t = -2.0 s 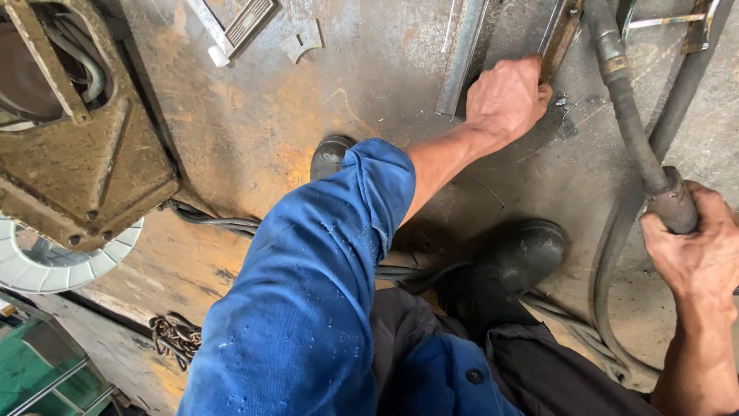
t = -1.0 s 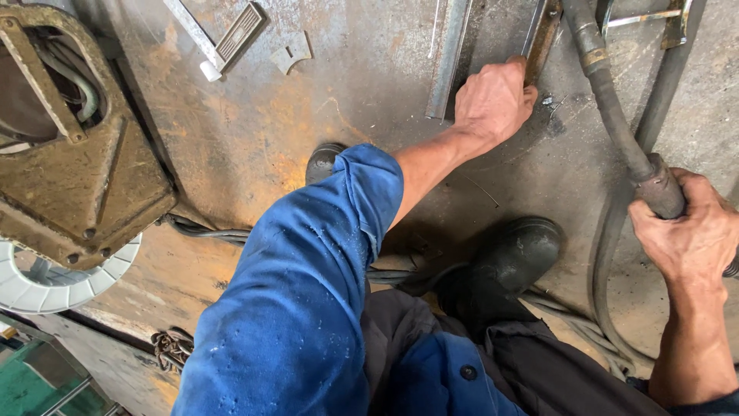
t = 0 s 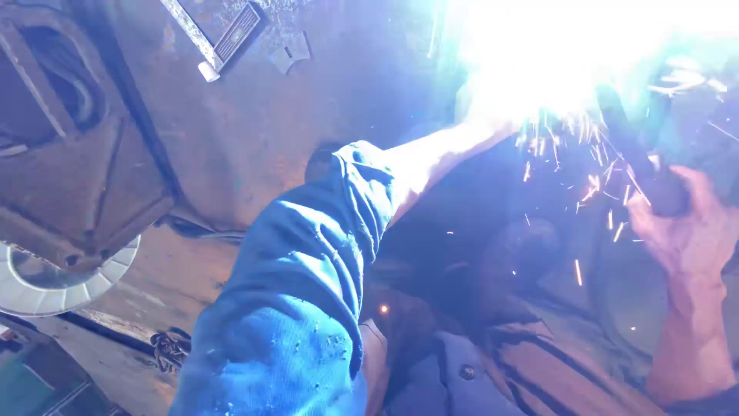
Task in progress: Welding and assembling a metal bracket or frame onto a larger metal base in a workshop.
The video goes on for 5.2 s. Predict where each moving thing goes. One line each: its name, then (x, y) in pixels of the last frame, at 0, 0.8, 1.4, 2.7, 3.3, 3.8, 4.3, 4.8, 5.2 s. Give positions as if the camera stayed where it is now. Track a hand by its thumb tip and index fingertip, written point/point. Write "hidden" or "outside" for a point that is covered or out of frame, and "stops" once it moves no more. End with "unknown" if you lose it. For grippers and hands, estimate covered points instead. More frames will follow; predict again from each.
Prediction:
MIG welding torch: (636, 162) (626, 184) (602, 178) (674, 207) stops
shiny H-shaped metal bracket: (650, 16) (650, 16) (650, 16) (678, 104) (569, 45) (562, 43) (556, 45) (571, 61) (571, 61)
left hand: (527, 88)/(518, 79) (523, 92)/(511, 85) (518, 123)/(501, 123) (491, 108)/(463, 114) (484, 112)/(472, 95) (493, 111)/(482, 97) (501, 105)/(493, 85) (515, 85)/(499, 77) (510, 83)/(502, 81)
right hand: (642, 196)/(671, 185) (638, 220)/(667, 205) (600, 209)/(663, 183) (686, 148)/(685, 146) (573, 77)/(584, 82) (558, 65)/(565, 68) (561, 69)/(564, 63) (561, 106)/(577, 116) (569, 93)/(580, 106)

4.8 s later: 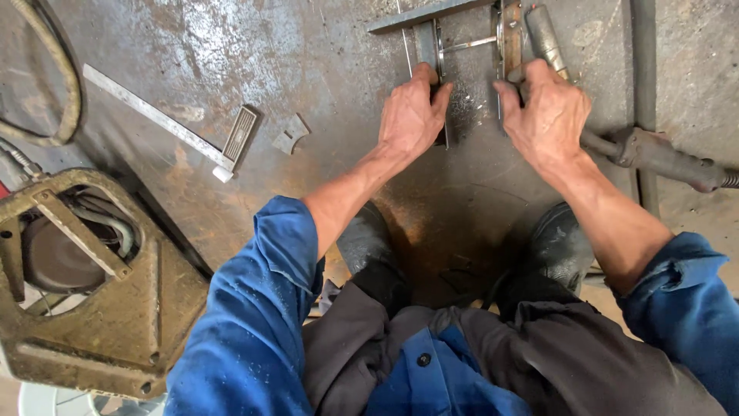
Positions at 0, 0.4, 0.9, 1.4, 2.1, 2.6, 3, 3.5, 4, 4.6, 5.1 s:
left hand: (448, 86)/(432, 84) (443, 85)/(438, 86) (452, 83)/(434, 80) (451, 85)/(440, 83) (459, 85)/(442, 82) (463, 82)/(445, 82) (466, 86)/(448, 88) (470, 92)/(446, 89) (466, 87)/(446, 79) (462, 83)/(449, 78) (463, 82)/(448, 77)
right hand: (502, 82)/(522, 84) (506, 66)/(522, 74) (505, 71)/(529, 71) (512, 68)/(531, 71) (513, 73)/(533, 72) (517, 70)/(538, 73) (519, 77)/(541, 79) (519, 82)/(545, 80) (525, 99)/(544, 101) (518, 77)/(528, 76) (518, 73)/(536, 75)

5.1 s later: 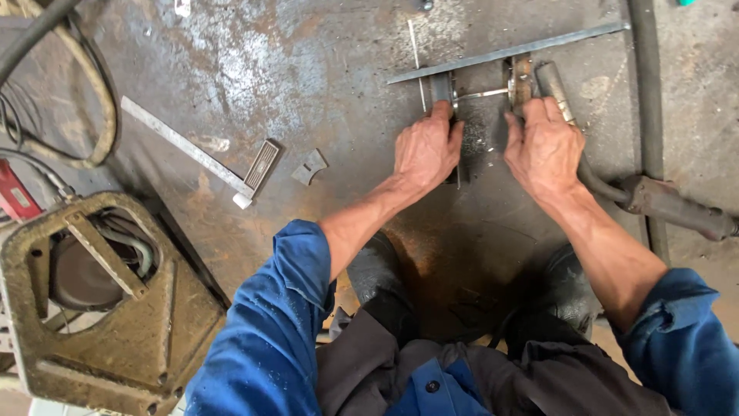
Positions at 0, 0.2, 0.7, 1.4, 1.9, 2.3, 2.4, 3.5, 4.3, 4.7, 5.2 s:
left hand: (459, 123)/(445, 119) (459, 127)/(447, 124) (460, 127)/(443, 124) (460, 126)/(446, 126) (462, 125)/(446, 125) (459, 127)/(447, 127) (457, 128)/(446, 128) (457, 127)/(446, 127) (455, 126)/(443, 137) (462, 124)/(450, 127) (463, 121)/(448, 123)
right hand: (509, 117)/(525, 119) (513, 117)/(526, 119) (510, 122)/(530, 123) (510, 171)/(527, 167) (513, 171)/(528, 168) (514, 171)/(528, 166) (513, 171)/(528, 165) (515, 174)/(527, 165) (506, 170)/(532, 156) (519, 111)/(530, 117) (520, 112)/(533, 116)

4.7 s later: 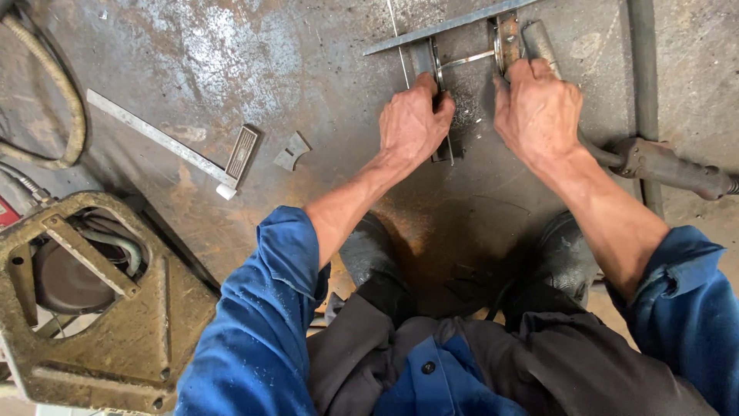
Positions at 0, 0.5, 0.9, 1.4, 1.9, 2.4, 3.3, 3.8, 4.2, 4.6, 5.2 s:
left hand: (443, 100)/(430, 104) (443, 96)/(429, 100) (446, 96)/(429, 101) (444, 98)/(427, 101) (443, 98)/(429, 94) (447, 102)/(420, 92) (437, 168)/(413, 106) stops
right hand: (503, 79)/(516, 86) (505, 81)/(519, 84) (500, 80)/(520, 86) (502, 73)/(522, 78) (509, 73)/(526, 59) (554, 115)/(578, 99) (509, 154)/(522, 136) (538, 148)/(552, 131) (562, 149)/(583, 133) (562, 148)/(580, 128) (558, 152)/(587, 130)

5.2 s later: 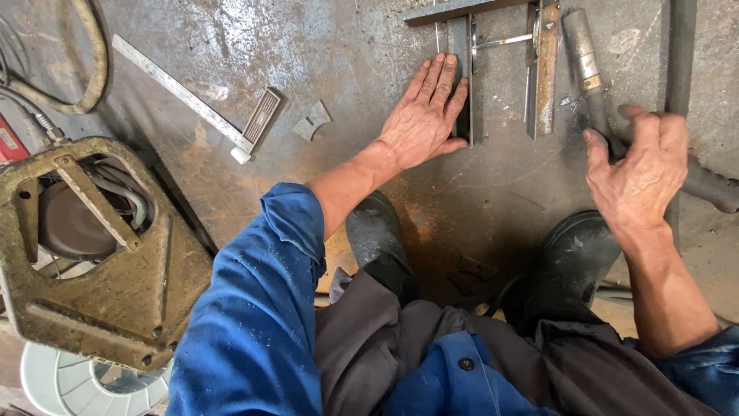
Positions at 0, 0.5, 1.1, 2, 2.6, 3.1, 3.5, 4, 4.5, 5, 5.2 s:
MIG welding torch: (626, 151) (626, 151) (633, 154) (652, 150) (688, 202) (549, 203) (508, 166) (526, 184) (647, 272) (563, 276) (541, 270)
left hand: (466, 146)/(462, 78) (468, 144)/(462, 76) (468, 142)/(463, 75) (469, 140)/(462, 75) (464, 132)/(456, 86) (456, 126)/(456, 104) (445, 124)/(453, 94) (445, 121)/(454, 95) (454, 102)/(458, 86) stops
right hand: (593, 145)/(628, 123) (596, 160)/(652, 123) (616, 170)/(676, 133) (643, 175)/(705, 139) (672, 252)/(726, 210) (585, 259)/(614, 203) (536, 214)/(582, 166) (556, 235)/(595, 188) (671, 316)/(711, 273) (595, 316)/(629, 269) (569, 305)/(604, 261)

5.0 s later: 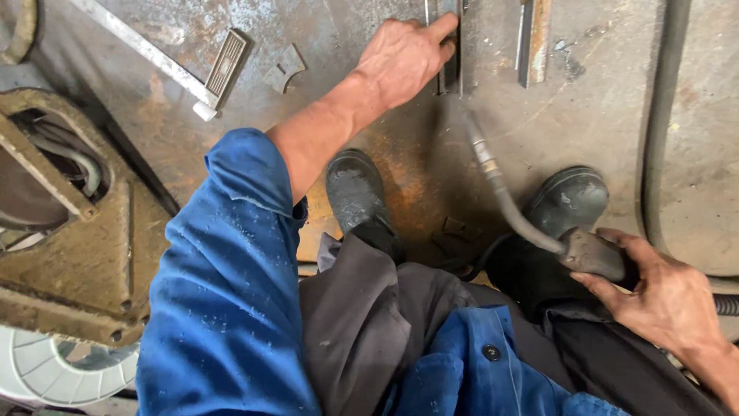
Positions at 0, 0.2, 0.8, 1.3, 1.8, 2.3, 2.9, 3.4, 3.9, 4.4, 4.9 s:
MIG welding torch: (548, 243) (527, 237) (527, 228) (526, 227) (526, 232) (523, 228) (527, 229) (532, 238) (547, 242) (567, 229) (563, 211)
left hand: (441, 53)/(440, 50) (440, 54)/(443, 49) (440, 57)/(444, 53) (440, 48)/(450, 21) (448, 55)/(447, 47) (439, 58)/(446, 53) (446, 56)/(453, 35) (425, 63)/(440, 56) (418, 75)/(443, 51) (455, 93)/(439, 42) (458, 92)/(448, 45)
right hand: (580, 279)/(611, 232) (555, 270)/(588, 226) (554, 266)/(590, 226) (554, 268)/(581, 225) (555, 269)/(591, 229) (552, 267)/(588, 229) (556, 267)/(587, 222) (564, 275)/(596, 229) (577, 280)/(612, 230) (591, 269)/(641, 225) (581, 254)/(627, 206)

